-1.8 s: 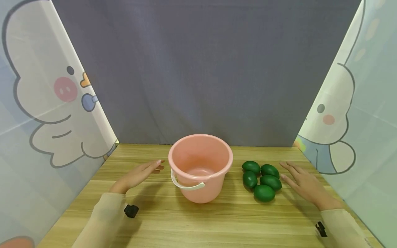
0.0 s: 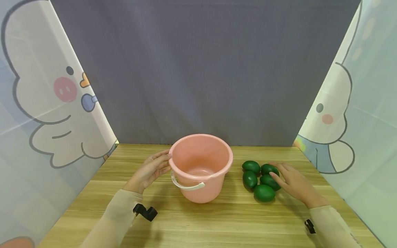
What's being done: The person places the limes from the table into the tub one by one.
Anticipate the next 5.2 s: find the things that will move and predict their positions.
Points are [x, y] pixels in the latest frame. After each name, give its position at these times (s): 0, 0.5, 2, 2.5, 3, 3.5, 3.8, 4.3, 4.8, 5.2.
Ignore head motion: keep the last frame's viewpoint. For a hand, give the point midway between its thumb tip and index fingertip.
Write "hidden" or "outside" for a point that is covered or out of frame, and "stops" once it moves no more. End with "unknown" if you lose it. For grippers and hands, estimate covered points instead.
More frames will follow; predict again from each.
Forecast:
right hand: [273, 172] [266, 175] [261, 198] [262, 199] [262, 199] [262, 199] [262, 199] [263, 197] [263, 194] [263, 194]

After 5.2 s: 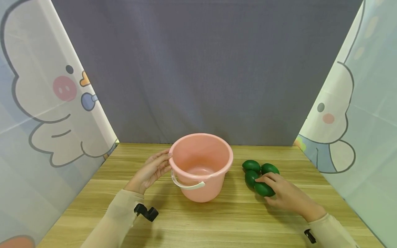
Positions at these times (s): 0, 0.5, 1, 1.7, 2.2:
green lime: [264, 189] [265, 188] [266, 184] [265, 177] [264, 174]
right hand: [263, 193] [264, 192] [265, 189] [264, 181] [264, 177]

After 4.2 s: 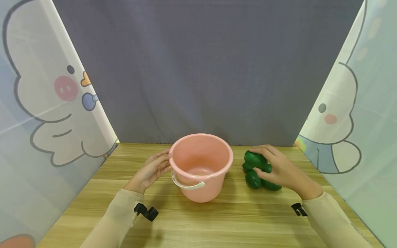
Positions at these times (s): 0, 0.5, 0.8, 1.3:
green lime: [255, 159] [251, 156] [249, 155] [245, 152]
right hand: [254, 162] [249, 158] [247, 157] [243, 155]

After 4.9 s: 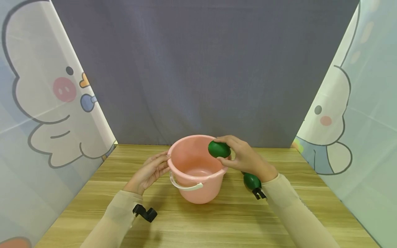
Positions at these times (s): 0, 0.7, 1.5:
green lime: [219, 149] [217, 150] [188, 174]

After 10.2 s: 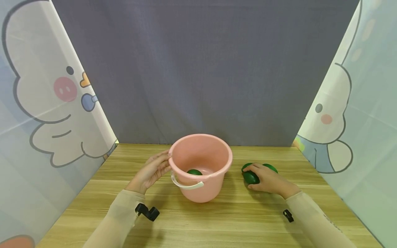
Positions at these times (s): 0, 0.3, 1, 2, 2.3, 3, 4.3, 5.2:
green lime: [251, 178] [251, 177] [251, 174] [252, 170] [253, 168] [253, 162] [250, 156] [244, 153]
right hand: [248, 182] [248, 182] [247, 178] [248, 173] [249, 170] [250, 165] [247, 159] [241, 155]

